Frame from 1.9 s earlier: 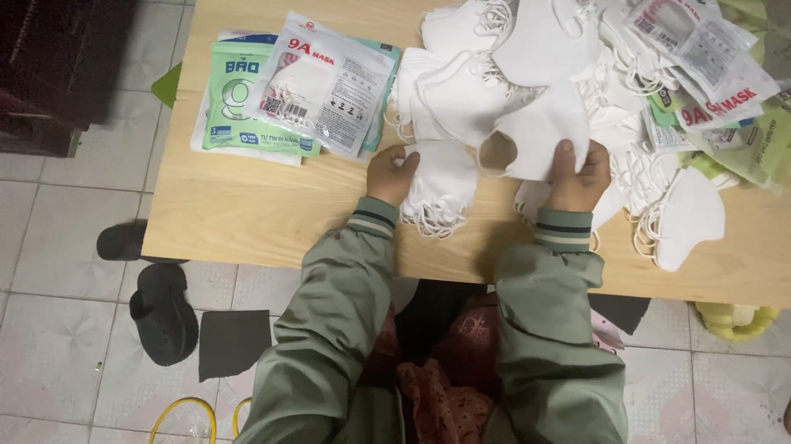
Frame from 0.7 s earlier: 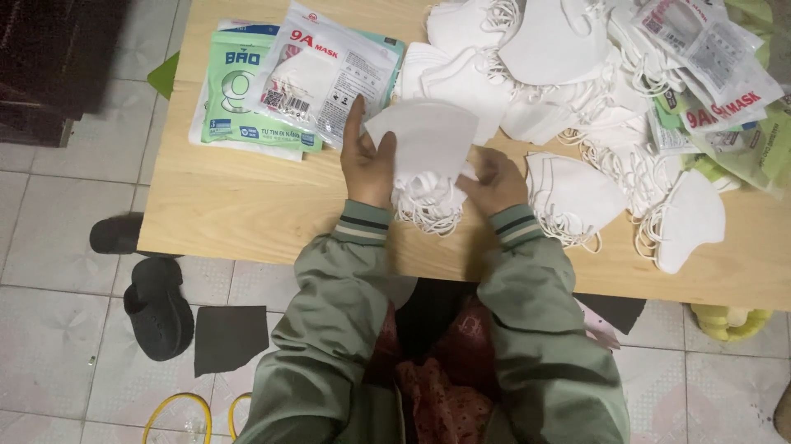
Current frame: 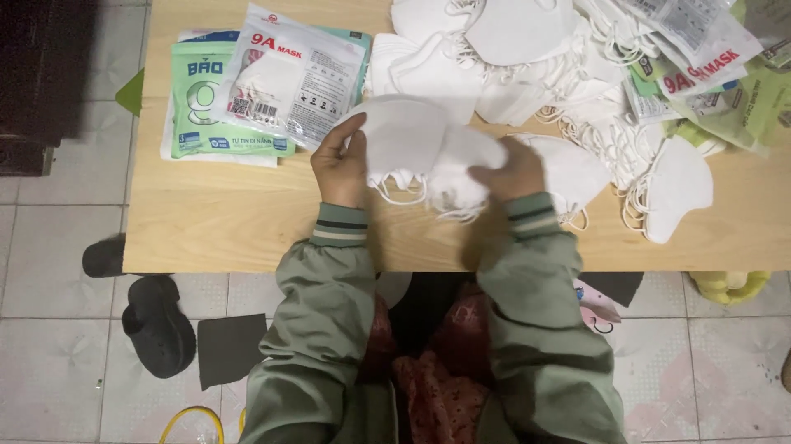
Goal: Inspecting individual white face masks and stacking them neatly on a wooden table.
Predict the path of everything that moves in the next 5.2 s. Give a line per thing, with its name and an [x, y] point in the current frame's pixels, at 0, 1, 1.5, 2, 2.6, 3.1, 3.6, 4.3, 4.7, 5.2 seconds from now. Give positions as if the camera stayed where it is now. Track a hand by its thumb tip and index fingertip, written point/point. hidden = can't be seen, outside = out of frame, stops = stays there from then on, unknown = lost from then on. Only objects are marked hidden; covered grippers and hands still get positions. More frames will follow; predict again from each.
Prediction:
stack of white face masks: [467, 170] [516, 135] stops
white face mask: hidden [527, 134] [463, 143] [420, 155] [414, 152] hidden hidden hidden hidden hidden
white face mask: hidden hidden hidden hidden [519, 130] [424, 157] [417, 156] [406, 153] hidden hidden
white face mask: hidden hidden hidden hidden hidden hidden [524, 132] [493, 136] [443, 163] [427, 149]
left hand: [356, 132]/[357, 114] [364, 134]/[370, 118] [382, 131]/[380, 120] [385, 140]/[370, 109] [379, 137]/[383, 122] [410, 134]/[398, 127] [384, 137]/[388, 131] [380, 140]/[389, 127] [402, 135]/[409, 132] [378, 132]/[379, 128]
right hand: [468, 167]/[491, 146] [574, 140]/[574, 135] [509, 129]/[507, 126] [513, 127]/[519, 119] [537, 146]/[547, 138] [442, 162]/[453, 145] [526, 147]/[568, 122] [531, 126]/[535, 124] [478, 141]/[480, 137] [459, 157]/[467, 144]

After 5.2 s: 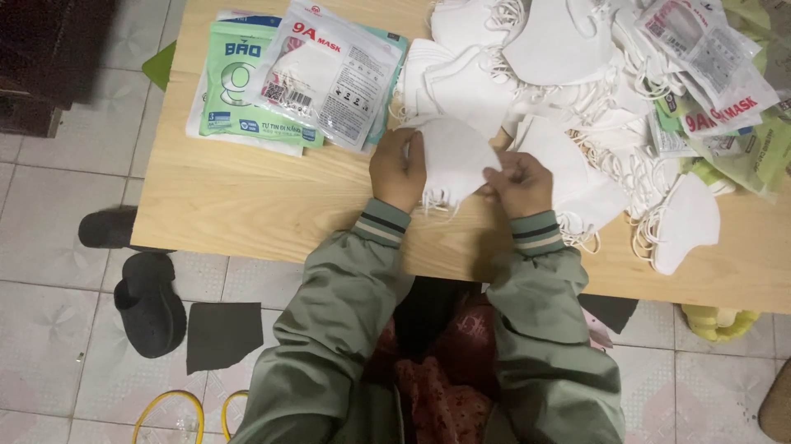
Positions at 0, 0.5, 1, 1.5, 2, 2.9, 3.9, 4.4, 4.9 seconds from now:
white face mask: [457, 158] [454, 164] [457, 163] [464, 179] [464, 179] hidden hidden hidden hidden
white face mask: hidden hidden [545, 154] [545, 154] [545, 154] [483, 170] [430, 160] hidden hidden
white face mask: hidden hidden hidden hidden hidden hidden [517, 150] [460, 164] [444, 163]
left hand: [415, 135]/[415, 132] [419, 131]/[423, 133] [426, 148]/[422, 116] [439, 161]/[445, 149] [444, 163]/[440, 150] [445, 138]/[444, 147] [412, 128]/[413, 127] [419, 127]/[424, 133] [424, 133]/[427, 131]
right hand: [487, 169]/[495, 157] [492, 166]/[492, 161] [548, 172]/[589, 153] [570, 170]/[584, 160] [558, 171]/[573, 164] [512, 169]/[522, 160] [553, 154]/[558, 148] [494, 150]/[497, 141] [484, 147]/[486, 138]

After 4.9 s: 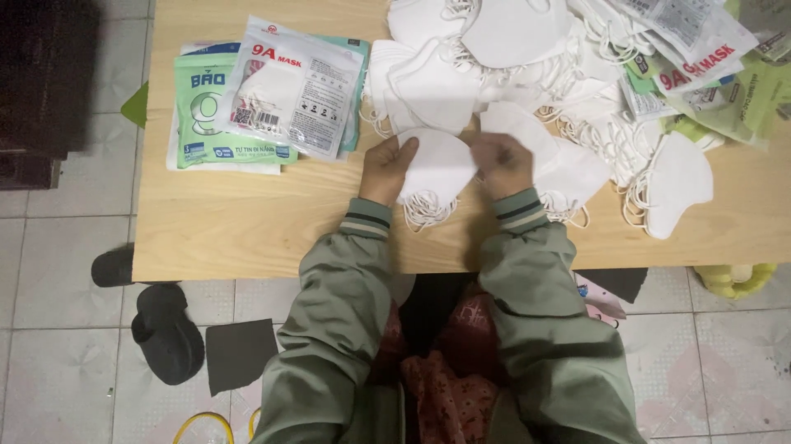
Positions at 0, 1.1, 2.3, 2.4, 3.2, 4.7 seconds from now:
white face mask: hidden [510, 139] [435, 161] [435, 161] [435, 161] hidden
white face mask: hidden hidden [508, 136] [508, 136] [507, 137] [420, 155]
left hand: [414, 138]/[417, 135] [401, 142]/[397, 134] [407, 131]/[410, 126] [408, 132]/[411, 126] [398, 141]/[398, 137] [405, 130]/[409, 131]
right hand: [475, 142]/[476, 133] [552, 128]/[558, 125] [530, 153]/[546, 139] [532, 153]/[545, 140] [549, 130]/[554, 128] [510, 128]/[514, 131]

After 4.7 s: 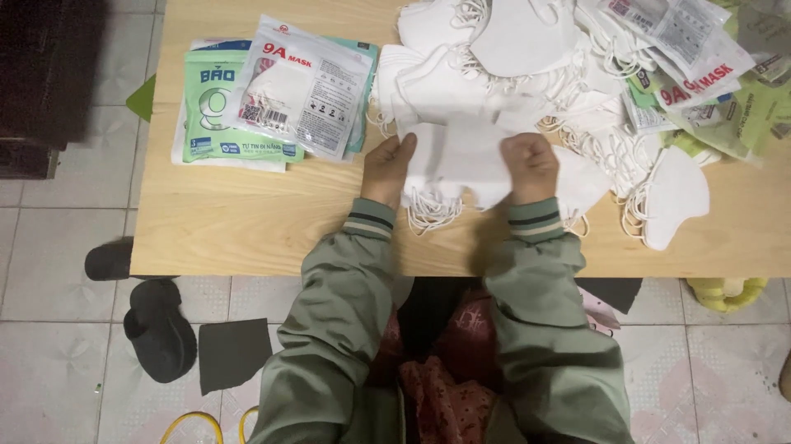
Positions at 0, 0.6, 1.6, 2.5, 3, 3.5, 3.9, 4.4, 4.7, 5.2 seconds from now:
white face mask: [476, 160] [444, 166] [440, 164] [440, 164] hidden hidden hidden hidden hidden hidden
white face mask: hidden hidden [508, 143] [511, 144] [449, 172] [440, 169] [440, 169] hidden hidden hidden
white face mask: hidden hidden hidden hidden [511, 137] [511, 137] [522, 137] [455, 166] [446, 172] [443, 160]
left hand: [412, 135]/[415, 136] [421, 139]/[421, 136] [413, 142]/[407, 137] [412, 146]/[413, 123] [431, 138]/[427, 134] [413, 144]/[411, 139] [411, 139]/[411, 136] [419, 139]/[423, 136] [426, 139]/[428, 137] [408, 138]/[409, 132]
right hand: [516, 136]/[519, 140] [485, 139]/[491, 141] [526, 162]/[539, 153] [540, 151]/[543, 147] [479, 155]/[479, 152] [512, 160]/[543, 133] [553, 134]/[554, 129] [487, 149]/[490, 144] [470, 154]/[473, 151] [547, 152]/[560, 143]

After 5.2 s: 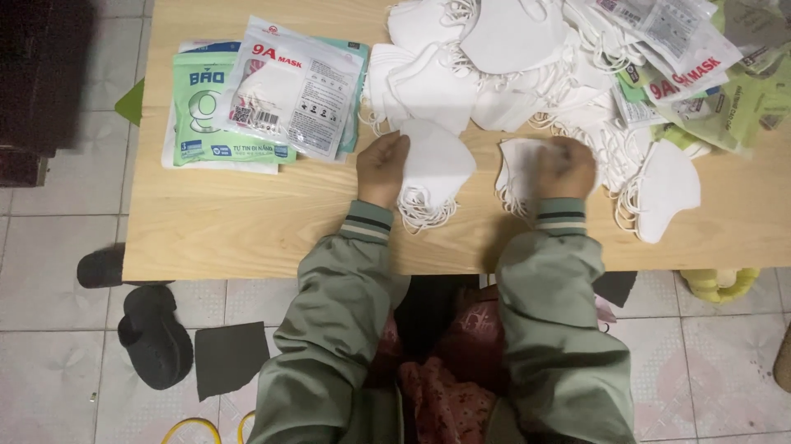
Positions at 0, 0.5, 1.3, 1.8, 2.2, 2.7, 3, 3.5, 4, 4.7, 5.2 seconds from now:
white face mask: [526, 168] [541, 173] [439, 164] [435, 160] [435, 160] [435, 160] hidden hidden hidden hidden hidden
white face mask: hidden hidden [532, 172] [532, 172] [536, 172] [500, 172] [458, 169] [441, 167] [444, 165] [454, 174] [457, 149]
left hand: [401, 138]/[402, 133] [399, 137]/[403, 132] [413, 138]/[414, 134] [403, 138]/[402, 133] [405, 138]/[406, 132] [408, 138]/[408, 133] [417, 141]/[416, 137] [409, 133]/[416, 135] [398, 130]/[393, 128] [428, 149]/[430, 146] [409, 138]/[415, 125]
right hand: [540, 150]/[552, 140] [573, 170]/[589, 160] [471, 150]/[475, 149] [542, 157]/[562, 144] [552, 174]/[583, 154] [542, 149]/[543, 146] [509, 149]/[511, 145] [489, 149]/[490, 147] [470, 166]/[482, 149] [480, 162]/[482, 158] [551, 158]/[574, 146]

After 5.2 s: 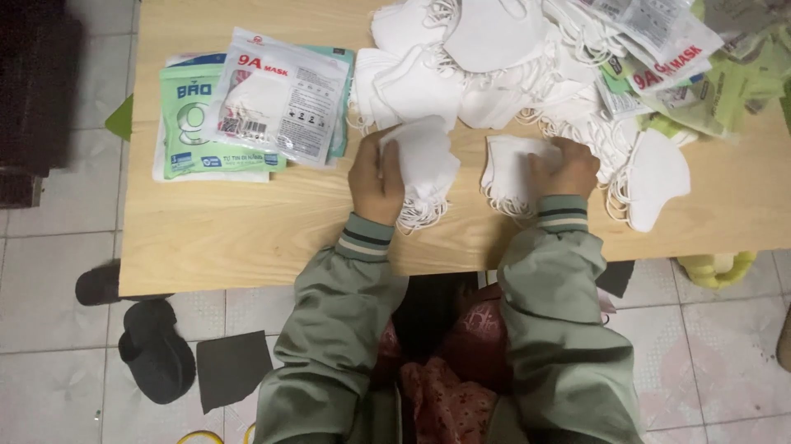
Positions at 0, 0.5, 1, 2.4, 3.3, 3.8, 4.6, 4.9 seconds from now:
white face mask: [418, 150] [421, 157] [416, 169] hidden hidden hidden hidden hidden
white face mask: [515, 165] [515, 165] [515, 165] [436, 164] [425, 181] [425, 181] hidden hidden
white face mask: hidden hidden hidden [550, 185] [550, 185] [541, 159] [434, 182] [423, 182]
left hand: [386, 142]/[392, 128] [354, 140]/[361, 138] [360, 143]/[366, 143] [369, 152]/[378, 153] [394, 167]/[403, 151] [393, 161]/[400, 150] [396, 154]/[397, 155] [392, 156]/[392, 155]
right hand: [533, 154]/[555, 140] [533, 173]/[555, 161] [533, 174]/[543, 167] [475, 146]/[475, 138] [532, 182]/[555, 163] [544, 157]/[555, 154] [507, 163]/[522, 152] [537, 176]/[565, 157]

